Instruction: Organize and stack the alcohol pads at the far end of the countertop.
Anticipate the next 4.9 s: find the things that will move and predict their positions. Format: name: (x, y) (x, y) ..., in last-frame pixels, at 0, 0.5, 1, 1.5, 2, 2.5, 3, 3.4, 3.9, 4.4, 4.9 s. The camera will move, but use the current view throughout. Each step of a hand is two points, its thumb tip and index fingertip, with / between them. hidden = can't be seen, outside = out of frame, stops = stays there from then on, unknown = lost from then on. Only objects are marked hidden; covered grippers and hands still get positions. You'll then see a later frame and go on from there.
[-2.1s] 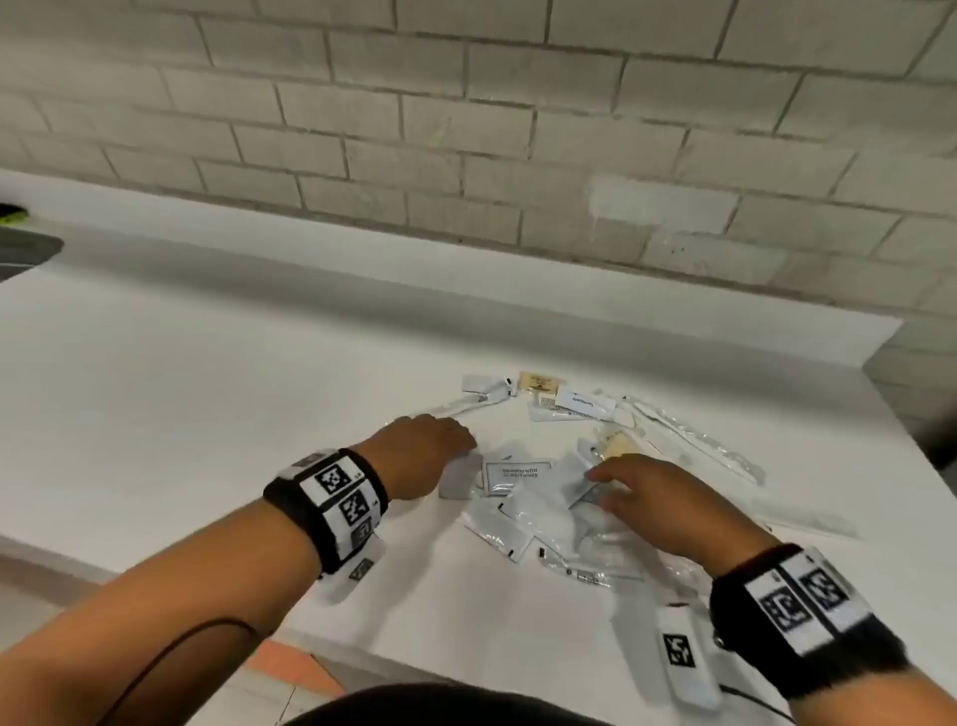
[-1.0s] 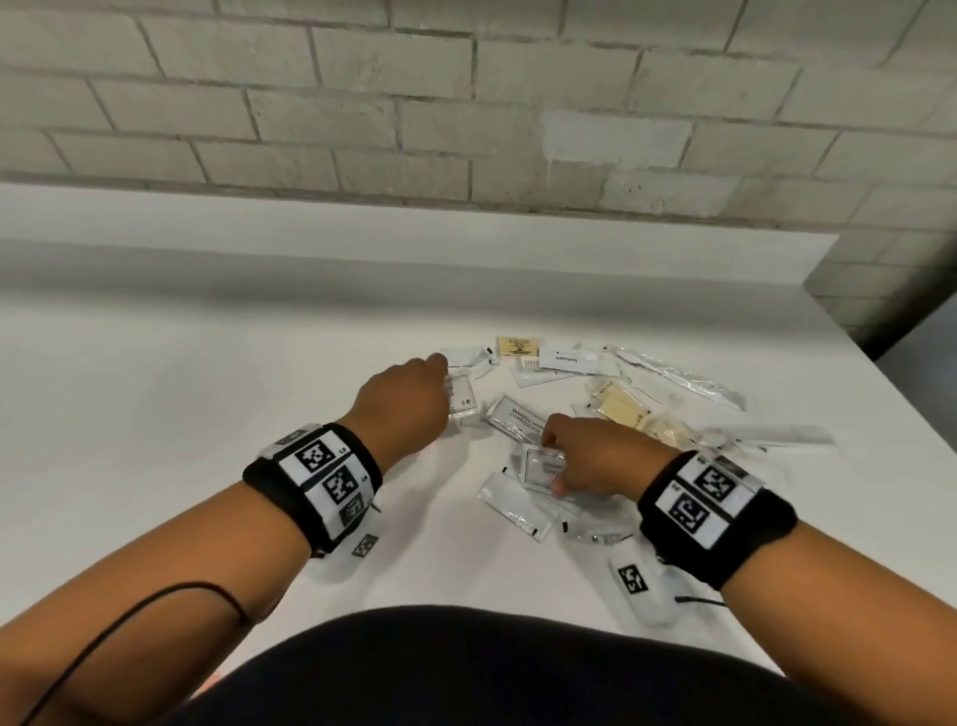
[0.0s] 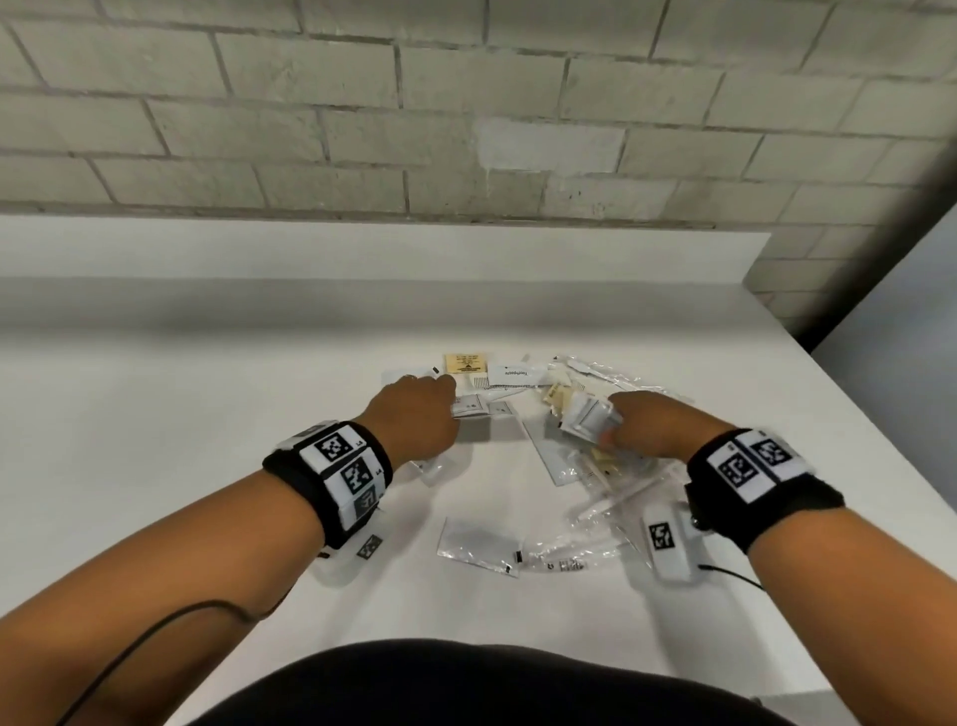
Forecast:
stack of white sachets with black borders: (588, 418) (678, 401) (683, 420) (664, 416) (686, 389) (721, 388) (644, 358) (637, 362) (565, 349) (570, 340) (600, 336)
left hand: (445, 411)/(443, 404) (570, 462)/(568, 427) (517, 476)/(533, 433) (536, 435)/(530, 417) (674, 396)/(665, 359) (705, 372)/(701, 371) (641, 383)/(627, 331) (624, 377)/(623, 339) (588, 382)/(573, 327) (569, 324)/(582, 328) (568, 353)/(575, 356)
right hand: (600, 438)/(604, 444) (670, 412)/(663, 393) (676, 419)/(666, 401) (660, 412)/(650, 400) (707, 376)/(726, 402) (770, 388)/(804, 396) (750, 372)/(759, 382) (652, 370)/(674, 367) (599, 410)/(621, 394) (565, 350)/(558, 324) (594, 340)/(589, 317)

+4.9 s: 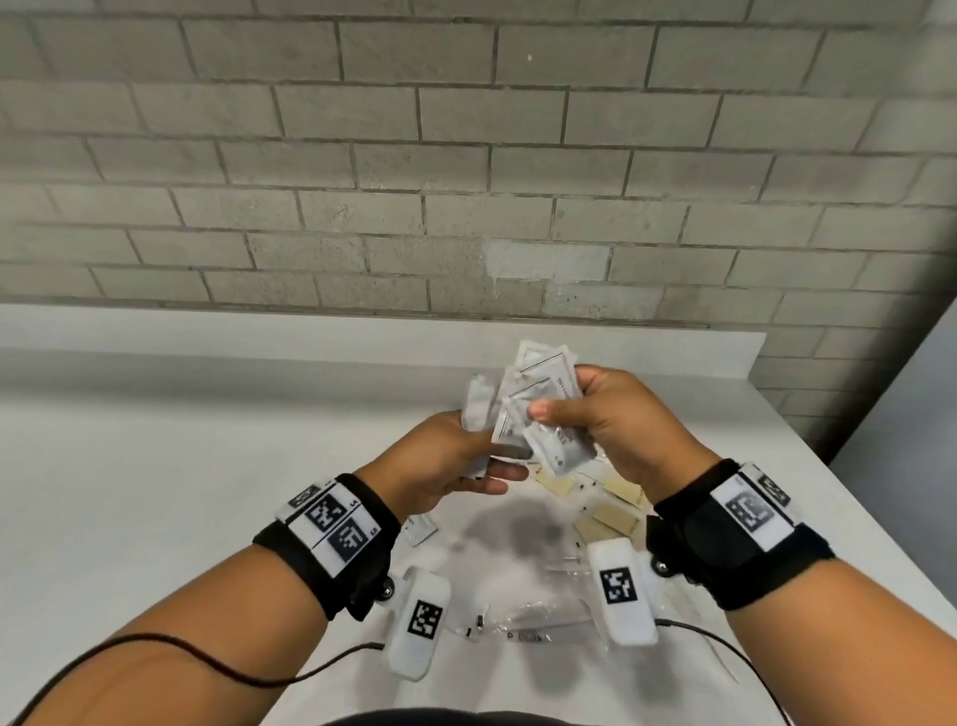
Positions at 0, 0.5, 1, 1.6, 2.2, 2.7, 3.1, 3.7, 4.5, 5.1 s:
stack of white sachets with black borders: (534, 410) (496, 416) (541, 411) (564, 397) (501, 402) (485, 432) (483, 418) (461, 395) (484, 537) (487, 554)
left hand: (515, 424)/(526, 429) (473, 400)/(468, 376) (460, 357)/(492, 386) (478, 420)/(476, 394) (469, 344)/(515, 367) (513, 420)/(534, 391) (513, 375)/(532, 380) (485, 388)/(453, 319) (462, 558)/(471, 522) (485, 587)/(481, 506)
right hand: (529, 413)/(526, 395) (552, 468)/(546, 462) (544, 405)/(531, 392) (569, 390)/(557, 370) (508, 386)/(498, 374) (472, 506)/(463, 344) (465, 484)/(455, 339) (472, 415)/(462, 416) (494, 551)/(491, 532) (495, 554)/(485, 535)

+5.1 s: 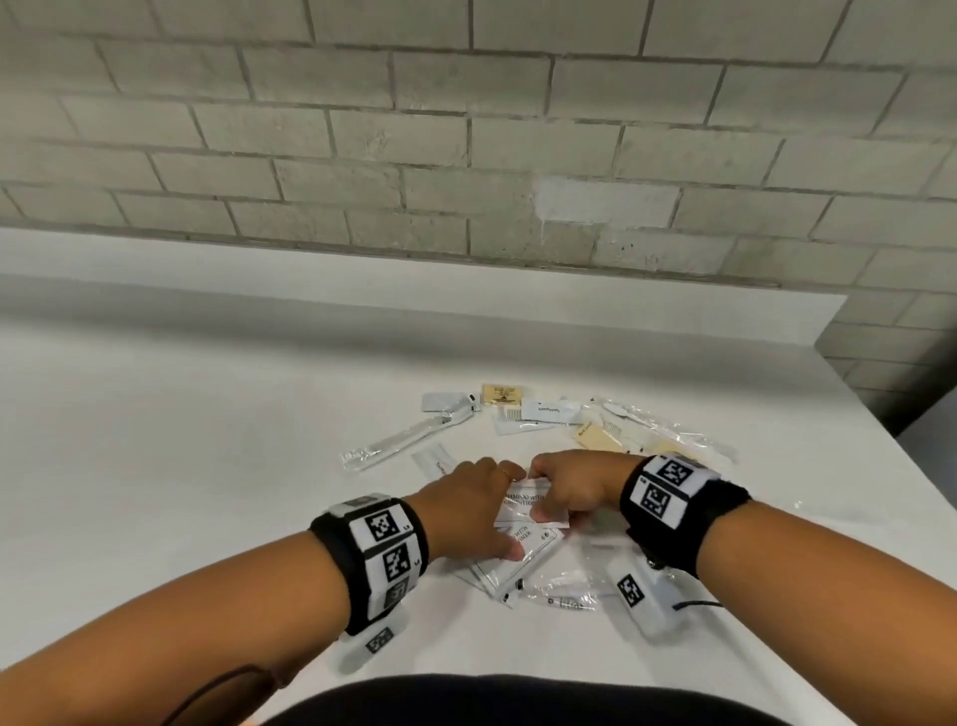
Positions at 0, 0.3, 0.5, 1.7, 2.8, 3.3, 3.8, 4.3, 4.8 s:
stack of white sachets with black borders: (528, 518) (512, 516) (508, 503) (506, 463) (442, 344) (439, 339) (440, 335) (444, 312) (439, 310)
left hand: (526, 552)/(522, 468) (519, 525)/(516, 447) (510, 555)/(511, 453) (474, 473)/(492, 440) (427, 361)/(426, 313) (426, 351)/(433, 317) (425, 346)/(428, 325) (426, 322)/(431, 295) (418, 310)/(421, 301)
right hand: (536, 518)/(526, 499) (528, 567)/(504, 485) (522, 532)/(511, 494) (519, 486)/(516, 455) (451, 363)/(457, 325) (451, 354)/(443, 323) (453, 346)/(452, 329) (458, 325)/(464, 309) (453, 322)/(461, 310)

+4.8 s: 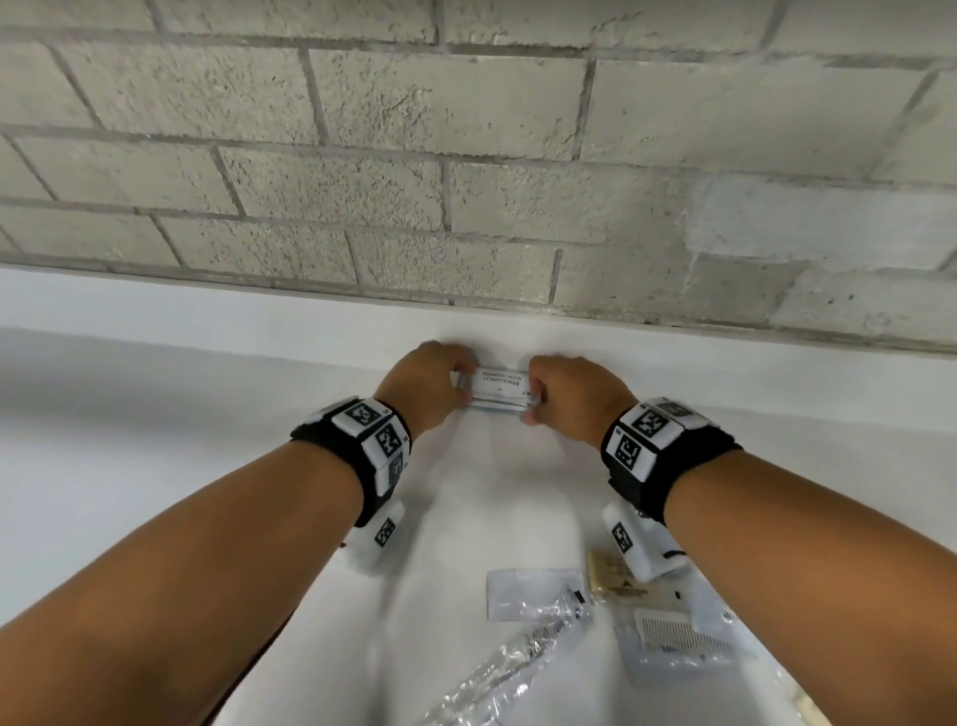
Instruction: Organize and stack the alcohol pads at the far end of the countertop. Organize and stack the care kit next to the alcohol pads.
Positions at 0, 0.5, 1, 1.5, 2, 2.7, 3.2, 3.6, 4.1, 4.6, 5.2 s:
bunch of small white sachets: hidden hidden (545, 676) outside outside outside outside outside outside outside outside
toothbrush in clear wrapper: (493, 672) (493, 672) (493, 672) (466, 665) (437, 711) stops
left hand: (467, 391)/(470, 371) (554, 578)/(551, 534) (527, 670)/(526, 676) outside outside outside outside outside outside outside outside
right hand: (526, 416)/(536, 394) (643, 611)/(623, 568) outside outside outside outside/(814, 658) outside outside outside outside outside

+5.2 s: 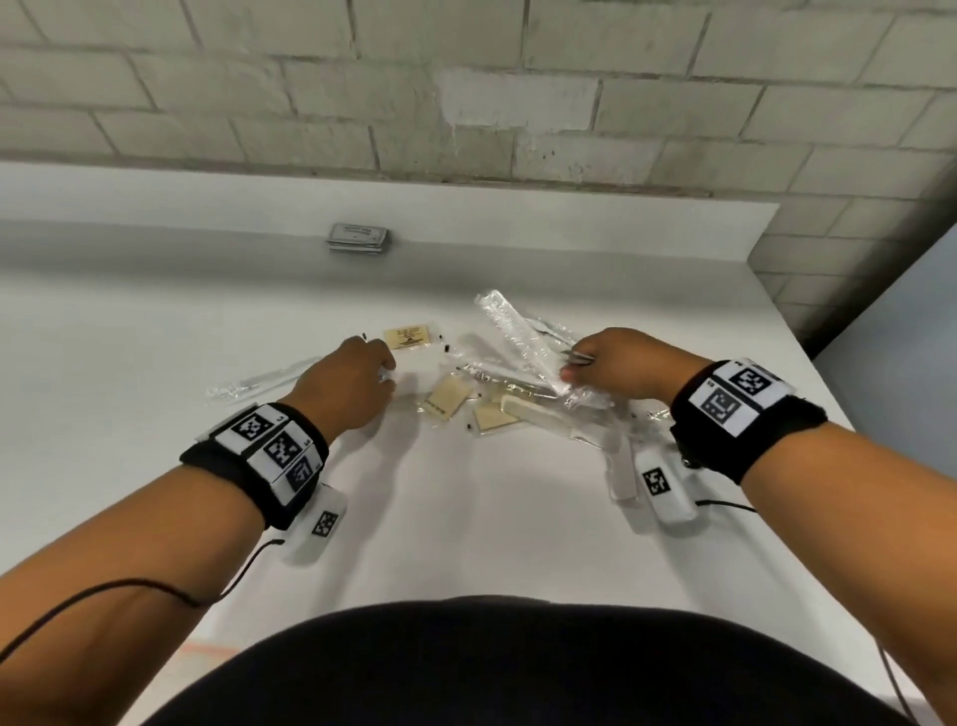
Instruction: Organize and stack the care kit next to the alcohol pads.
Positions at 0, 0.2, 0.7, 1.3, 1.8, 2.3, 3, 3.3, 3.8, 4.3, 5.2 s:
bunch of small white sachets: (577, 356) (590, 347) (534, 354) (551, 335) (564, 320) (679, 359) (441, 372) (439, 372) (456, 359) (446, 362) (435, 297)
toothbrush in clear wrapper: (280, 376) (323, 359) (312, 405) (376, 373) (320, 392) hidden hidden hidden hidden hidden hidden
toothbrush in clear wrapper: (531, 383) (480, 491) stops
toothbrush in clear wrapper: (556, 332) (556, 332) (556, 332) (560, 333) (523, 336) (523, 336) (523, 336) hidden hidden hidden hidden
white comb in clear wrapper: (520, 335) (485, 351) (485, 351) (414, 377) (347, 336) (336, 342) stops
white comb in clear wrapper: (531, 348) (531, 348) (531, 348) (442, 383) (434, 375) (434, 375) hidden hidden hidden hidden hidden
tan packet in clear wrapper: hidden hidden hidden (590, 383) (535, 407) stops
tan packet in clear wrapper: (447, 395) (447, 395) (447, 395) (374, 438) stops
left hand: (390, 377)/(388, 368) (313, 381)/(305, 368) (326, 380)/(320, 387) (359, 416)/(377, 371) (339, 354)/(329, 331) (471, 381)/(468, 379) (456, 350)/(476, 322) (449, 347)/(463, 328) (457, 363)/(459, 338) (455, 364)/(461, 330) (456, 290)/(460, 287)
right hand: (561, 372)/(591, 381) (573, 359)/(589, 358) (531, 352)/(546, 378) (593, 362)/(606, 344) (562, 332)/(572, 339) (674, 393)/(684, 395) (583, 314)/(563, 330) (533, 341)/(533, 338) (489, 335)/(497, 335) (489, 366)/(473, 367) (443, 312)/(453, 305)

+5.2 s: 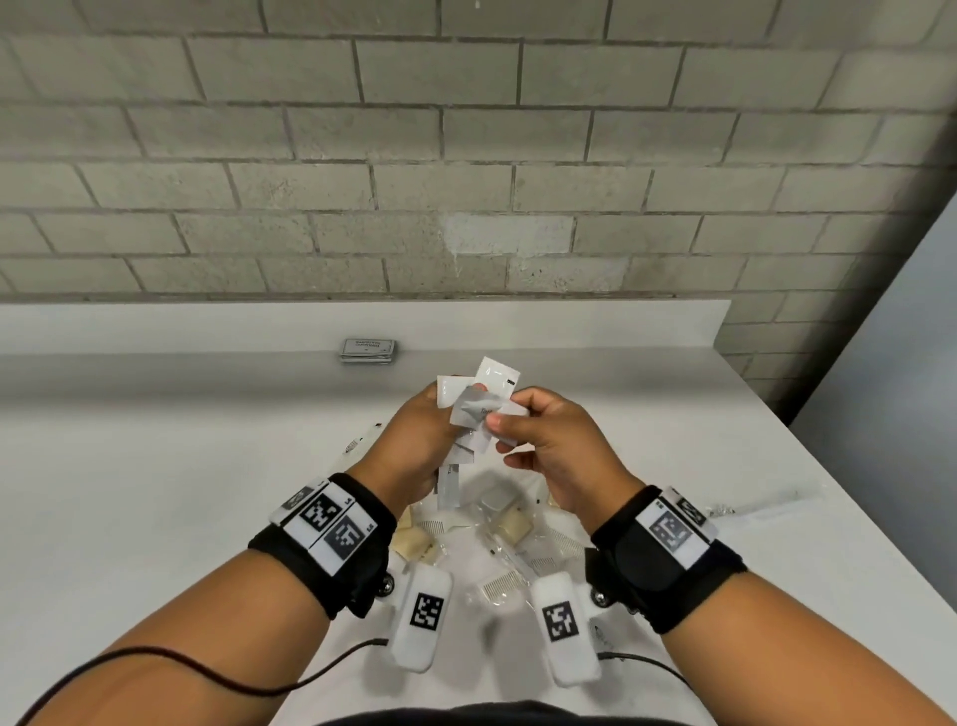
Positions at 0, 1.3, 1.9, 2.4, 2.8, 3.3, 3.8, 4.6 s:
bunch of small white sachets: (478, 409) (489, 419) (502, 403) (508, 445) (505, 418) (473, 439) (540, 399) (528, 409)
left hand: (496, 401)/(499, 399) (499, 434)/(499, 416) (468, 388)/(488, 424) (495, 436)/(490, 437) (490, 422)/(492, 424) (436, 357)/(464, 355) (466, 423)/(461, 418) (449, 418)/(445, 389)
right hand: (487, 421)/(496, 415) (511, 423)/(508, 425) (509, 410)/(496, 401) (533, 427)/(508, 429) (503, 424)/(493, 412) (459, 447)/(454, 433) (528, 402)/(518, 392) (516, 422)/(506, 405)

